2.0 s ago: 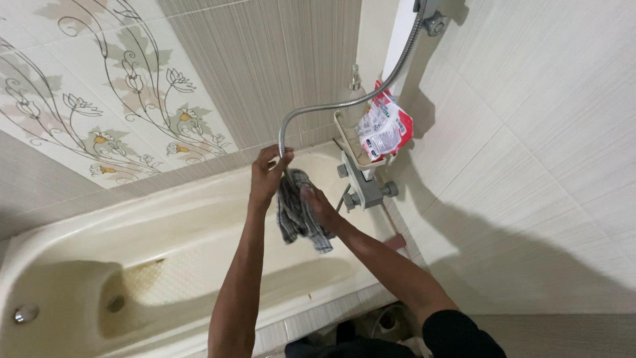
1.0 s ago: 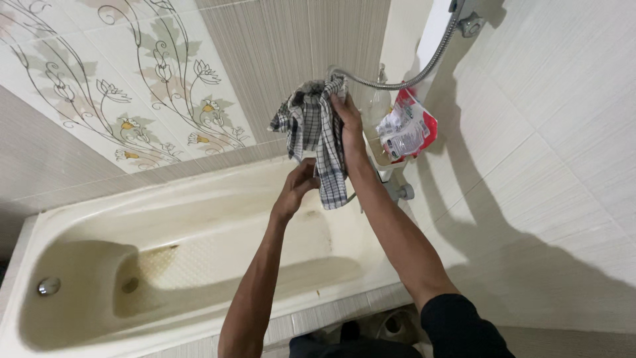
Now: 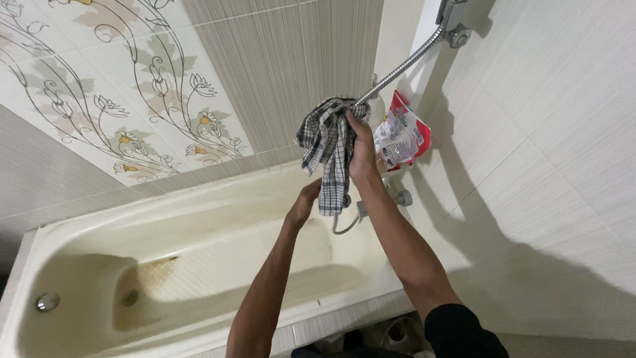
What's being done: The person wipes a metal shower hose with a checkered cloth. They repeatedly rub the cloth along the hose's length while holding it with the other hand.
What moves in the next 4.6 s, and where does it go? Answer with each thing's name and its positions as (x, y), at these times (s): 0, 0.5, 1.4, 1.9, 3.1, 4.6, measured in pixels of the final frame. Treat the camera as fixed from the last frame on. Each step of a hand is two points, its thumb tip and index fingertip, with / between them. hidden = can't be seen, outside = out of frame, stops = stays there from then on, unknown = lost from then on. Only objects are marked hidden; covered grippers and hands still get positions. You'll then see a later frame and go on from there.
gray checkered cloth: (326, 144) (399, 85) (355, 162) (339, 202) (329, 221) (380, 171)
metal shower hose: (362, 101) (371, 137) (391, 112) (373, 133) (354, 137) (392, 119)
left hand: (320, 187)/(333, 182) (350, 177)/(353, 179) (344, 202)/(353, 198) (342, 198)/(341, 164) (321, 197)/(324, 199) (381, 157)/(377, 143)
right hand: (350, 113)/(341, 112) (446, 47)/(430, 40) (379, 123)/(379, 122) (347, 173)/(339, 172) (327, 183)/(315, 185) (350, 184)/(360, 167)

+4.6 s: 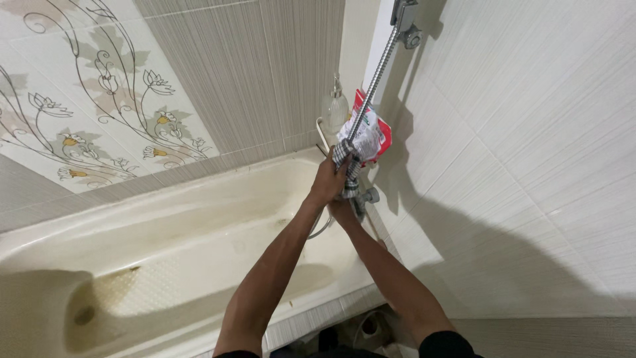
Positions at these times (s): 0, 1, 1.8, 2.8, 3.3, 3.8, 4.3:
gray checkered cloth: (349, 172) (320, 192) (314, 192) (293, 177) (368, 59) (368, 68) (307, 179)
metal shower hose: (358, 121) (332, 132) (332, 133) (333, 131) (338, 127) (345, 131) (346, 128)
left hand: (349, 158)/(344, 144) (304, 177)/(302, 180) (302, 180)/(299, 175) (268, 170)/(276, 158) (294, 174)/(308, 182) (309, 180)/(321, 190) (302, 196)/(308, 204)
right hand: (321, 186)/(330, 169) (316, 196)/(306, 190) (310, 211)/(301, 205) (293, 174)/(295, 164) (384, 59)/(393, 58) (383, 71)/(387, 60) (315, 176)/(313, 170)

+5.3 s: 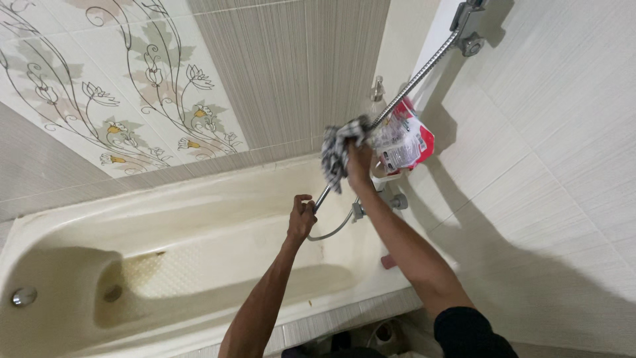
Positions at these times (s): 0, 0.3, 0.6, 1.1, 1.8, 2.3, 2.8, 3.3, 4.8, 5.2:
gray checkered cloth: (340, 147) (313, 198) (367, 112) (380, 95) (332, 174) (425, 52) (333, 179) (329, 182) (308, 188) (422, 60)
metal shower hose: (374, 124) (366, 148) (351, 155) (357, 154) (376, 141) (368, 141) (374, 147) (372, 146) (367, 148) (366, 143)
left hand: (311, 203)/(311, 199) (302, 210)/(300, 199) (305, 201)/(297, 196) (310, 204)/(305, 199) (313, 202)/(312, 200) (308, 201)/(311, 203) (311, 208)/(314, 201) (306, 203)/(311, 201) (288, 205)/(301, 206) (295, 204)/(305, 211)
right hand: (350, 140)/(346, 137) (316, 190)/(315, 191) (383, 111)/(396, 103) (397, 91)/(395, 89) (342, 166)/(340, 163) (449, 49)/(436, 40) (341, 171)/(341, 171) (336, 172)/(337, 172) (315, 189)/(318, 187) (444, 61)/(432, 47)

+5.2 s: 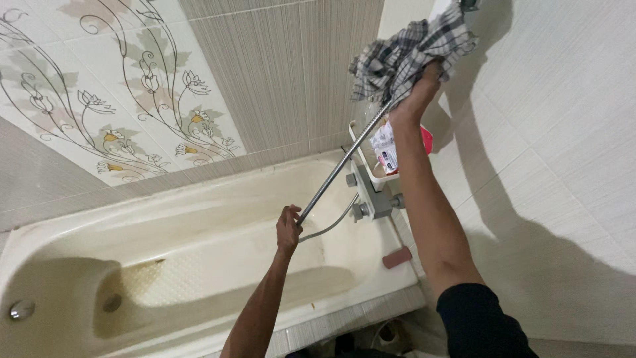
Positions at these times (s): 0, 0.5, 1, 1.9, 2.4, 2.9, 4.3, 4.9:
gray checkered cloth: (409, 60) (331, 164) (338, 181) (302, 165) (295, 111) (413, 141) (377, 156) (337, 190)
metal shower hose: (358, 143) (372, 135) (373, 138) (370, 136) (375, 136) (385, 145) (387, 107) (358, 131)
left hand: (289, 207)/(300, 212) (309, 196)/(317, 190) (335, 175)/(331, 162) (241, 154)/(242, 133) (272, 100)/(268, 74) (435, 65)/(408, 75) (391, 127)/(375, 108) (349, 161)/(337, 141)
right hand: (431, 60)/(418, 46) (352, 155)/(341, 154) (336, 175)/(330, 170) (331, 200)/(318, 196) (340, 192)/(323, 203) (327, 202)/(316, 207) (350, 207)/(336, 228) (318, 233)/(323, 244)

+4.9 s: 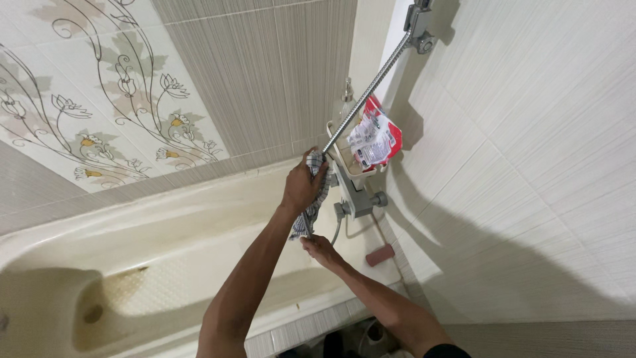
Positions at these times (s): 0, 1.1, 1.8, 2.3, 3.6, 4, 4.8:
gray checkered cloth: (315, 194) (353, 163) (370, 147) (397, 118) (333, 202) (300, 258) (370, 154)
metal shower hose: (336, 136) (361, 123) (375, 105) (368, 136) (343, 147) (338, 159) (338, 178)
left hand: (326, 165)/(314, 147) (364, 143)/(348, 117) (377, 125)/(372, 115) (420, 46)/(396, 17) (315, 204)/(309, 190) (307, 228)/(303, 225) (379, 126)/(371, 102)
right hand: (301, 238)/(307, 250) (292, 250)/(286, 246) (349, 161)/(349, 166) (348, 166)/(347, 175) (314, 250)/(322, 255) (313, 256)/(314, 258) (301, 263)/(304, 263)

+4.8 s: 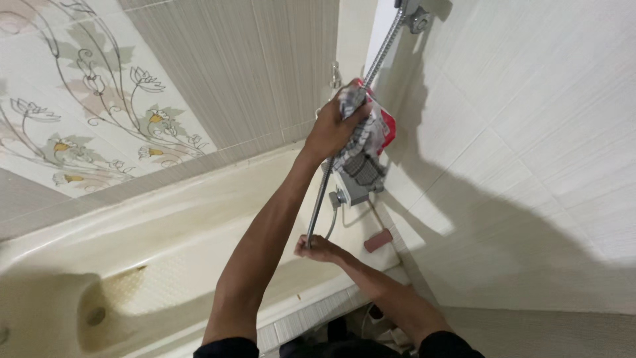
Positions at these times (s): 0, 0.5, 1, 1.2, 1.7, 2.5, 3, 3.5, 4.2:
gray checkered cloth: (358, 139) (344, 173) (351, 190) (349, 192) (331, 188) (323, 182) (357, 75) (345, 140) (335, 128)
metal shower hose: (329, 164) (333, 132) (353, 137) (348, 134) (340, 131) (341, 122) (342, 127) (353, 102) (323, 148)
left hand: (365, 109)/(356, 83) (331, 159)/(331, 154) (343, 191)/(337, 173) (339, 191)/(335, 180) (318, 189)/(305, 179) (282, 182)/(296, 178) (277, 180)/(305, 189) (317, 184)/(330, 188) (297, 181)/(305, 184)
right hand: (297, 252)/(301, 252) (346, 175)/(344, 168) (338, 198)/(335, 190) (337, 203)/(336, 191) (335, 177)/(324, 175) (314, 173)/(318, 161) (382, 56)/(373, 47) (335, 139)/(335, 135) (336, 110)/(338, 105)

